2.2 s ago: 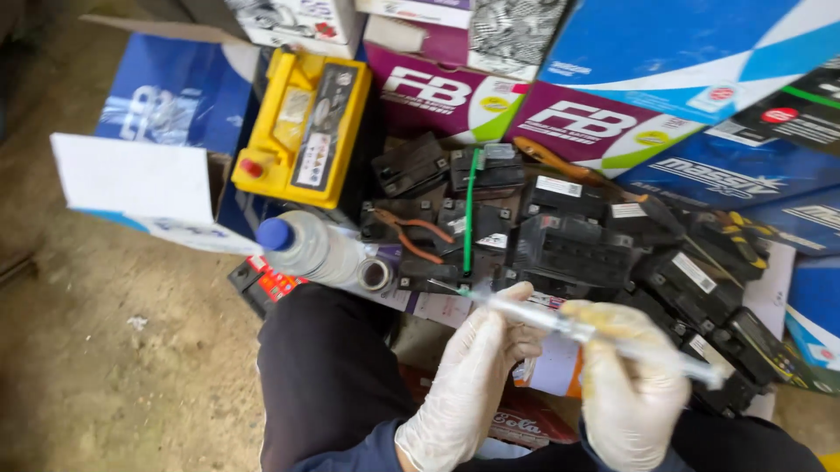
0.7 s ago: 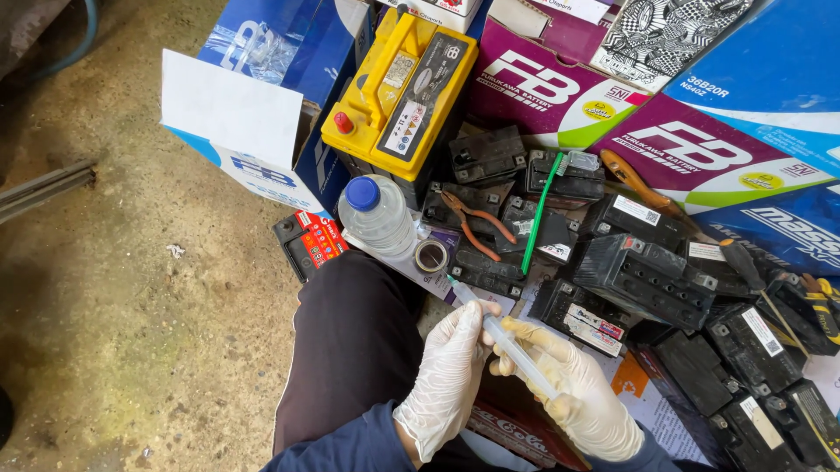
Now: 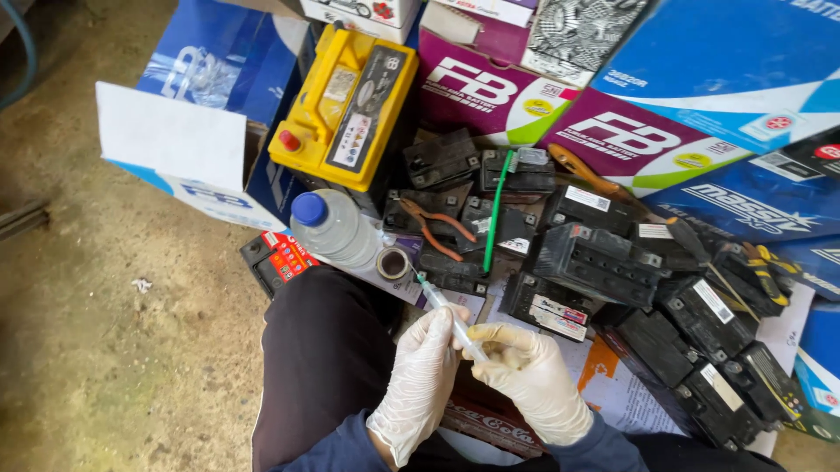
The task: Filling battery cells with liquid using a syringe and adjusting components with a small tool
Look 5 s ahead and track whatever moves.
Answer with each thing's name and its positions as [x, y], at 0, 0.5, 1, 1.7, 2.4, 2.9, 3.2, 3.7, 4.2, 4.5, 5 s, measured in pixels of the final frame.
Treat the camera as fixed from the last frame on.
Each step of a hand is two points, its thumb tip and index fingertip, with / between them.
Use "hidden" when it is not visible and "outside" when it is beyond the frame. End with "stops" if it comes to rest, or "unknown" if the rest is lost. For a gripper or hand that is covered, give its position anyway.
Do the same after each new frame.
clear plastic syringe: [454, 323] [503, 316] [687, 285] [652, 285] [663, 289] [668, 285] [710, 270] hidden hidden hidden hidden
flat black battery cover strip: [503, 223] [503, 223] [503, 223] [508, 224] [516, 217] [533, 191] [574, 234] [615, 266] [609, 261] [609, 249] [601, 257]
left hand: [446, 309]/[469, 321] [511, 324]/[515, 326] [533, 253]/[550, 233] [500, 239]/[517, 207] [517, 229]/[541, 185] [524, 166]/[522, 125] [552, 196]/[562, 170] [576, 241]/[575, 227] [576, 236]/[574, 214] [577, 230]/[579, 209] [576, 233]/[582, 222]
right hand: [469, 372]/[467, 336] [509, 357]/[513, 332] [672, 319]/[690, 294] [633, 306]/[656, 287] [648, 300]/[670, 291] [664, 300]/[684, 286] [629, 313]/[682, 271] [648, 296]/[660, 269] [643, 291]/[662, 259] [640, 268]/[660, 242] [628, 270]/[643, 246]

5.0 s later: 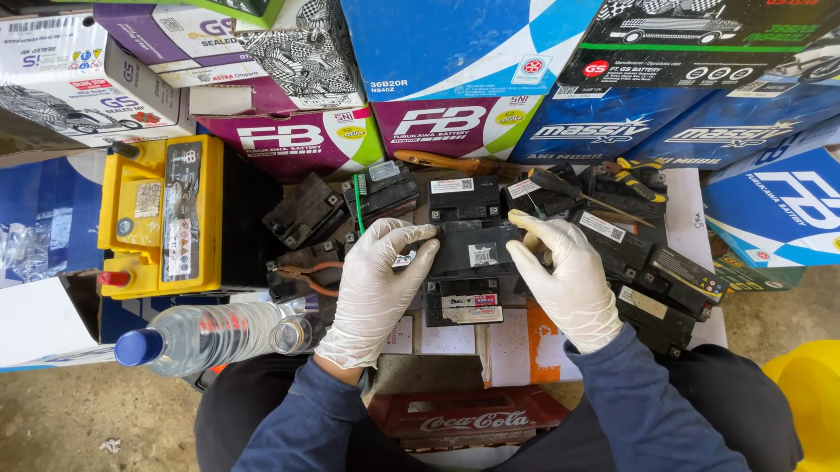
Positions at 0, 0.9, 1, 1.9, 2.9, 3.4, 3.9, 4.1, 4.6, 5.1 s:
small black motorcycle battery: [472, 265] [472, 265] [472, 265] [472, 265] [472, 265] [475, 245] [480, 249] [479, 250] [481, 265] [485, 286]
left hand: [435, 241]/[434, 229] [428, 237]/[432, 219] [426, 241]/[432, 219] [435, 262]/[434, 235] [435, 259]/[425, 217] [442, 260]/[429, 218] [449, 261]/[437, 219] stops
right hand: [510, 246]/[512, 218] [505, 252]/[517, 212] [504, 254]/[516, 214] [505, 273]/[513, 231] [506, 270]/[508, 236] [500, 270]/[513, 211] [502, 255]/[507, 208] [506, 244]/[504, 209] [504, 239]/[504, 214] [506, 236]/[507, 218]

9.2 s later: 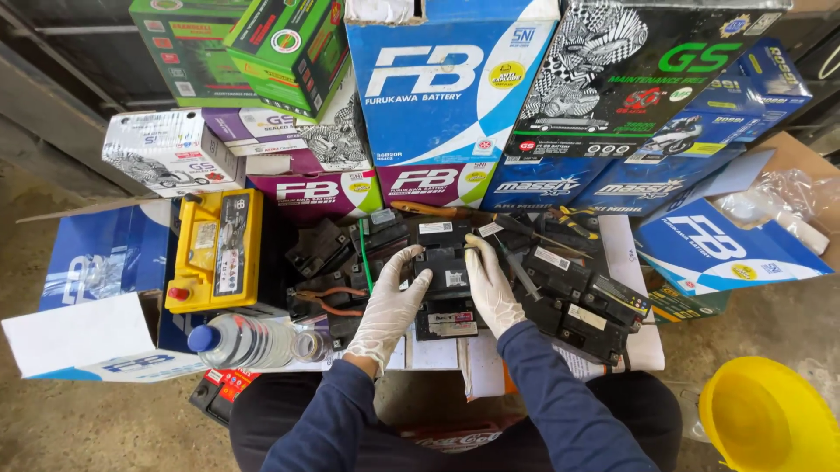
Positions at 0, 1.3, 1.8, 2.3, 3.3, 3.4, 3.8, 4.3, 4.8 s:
green toothbrush: [365, 256] [365, 256] [364, 227] [406, 265] [491, 292] [483, 301] [466, 295] [456, 297] [464, 292]
left hand: [429, 270]/[421, 245] [384, 256]/[378, 240] [366, 257]/[356, 235] [411, 259]/[403, 237] [421, 264]/[417, 239] [422, 264]/[419, 240] [423, 261]/[418, 235] [422, 262]/[418, 235] [425, 271]/[412, 239]
right hand: [472, 256]/[471, 238] [467, 248]/[463, 237] [474, 249]/[466, 239] [481, 295]/[496, 251] [501, 324]/[498, 294] [497, 332]/[495, 301] [485, 323]/[474, 299] [478, 325]/[466, 300] [479, 316]/[470, 294]

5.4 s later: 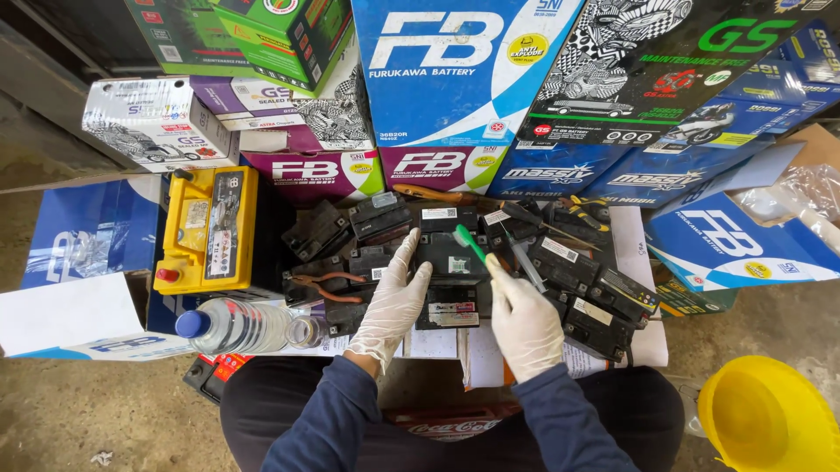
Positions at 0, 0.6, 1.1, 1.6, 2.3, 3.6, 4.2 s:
green toothbrush: [482, 257] [477, 275] [487, 282] [495, 284] [488, 247] [492, 255] [516, 285]
left hand: [428, 261]/[417, 224] [428, 264]/[417, 231] [426, 266]/[417, 232] [426, 266]/[416, 233] [428, 268]/[433, 234] [423, 271]/[417, 233] [423, 271]/[402, 234]
right hand: [493, 286]/[485, 261] [492, 309]/[486, 282] [498, 317]/[499, 286] [512, 316]/[509, 287] [481, 266]/[495, 242] [500, 286]/[501, 263] [526, 313]/[528, 290]

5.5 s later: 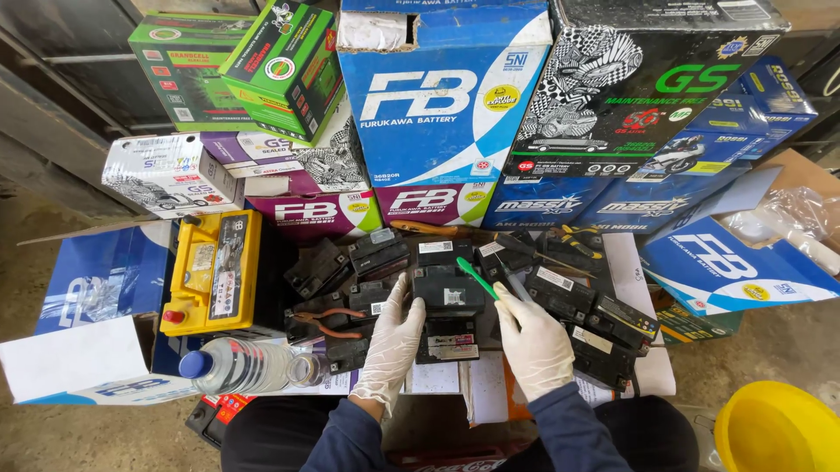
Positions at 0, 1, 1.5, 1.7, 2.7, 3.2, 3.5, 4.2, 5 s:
green toothbrush: [487, 287] [480, 305] [502, 313] [535, 310] [503, 326] [506, 322] [460, 351] [517, 304] [452, 296]
small black motorcycle battery: [449, 291] [449, 291] [449, 291] [449, 291] [426, 321] [410, 334] [420, 326] [399, 355] [383, 364]
left hand: [419, 301]/[406, 273] [418, 301]/[400, 267] [449, 314]/[405, 276] [487, 321]/[414, 284] [404, 331]/[397, 270] [358, 324]/[400, 293] [371, 319]/[417, 296] [349, 342]/[414, 308] [328, 357]/[394, 315]
right hand: [496, 307]/[497, 283] [497, 330]/[498, 302] [518, 339]/[517, 315] [545, 337]/[546, 317] [516, 360]/[514, 332] [519, 360]/[517, 331] [479, 377]/[480, 355] [525, 334]/[524, 308] [470, 324]/[462, 297]

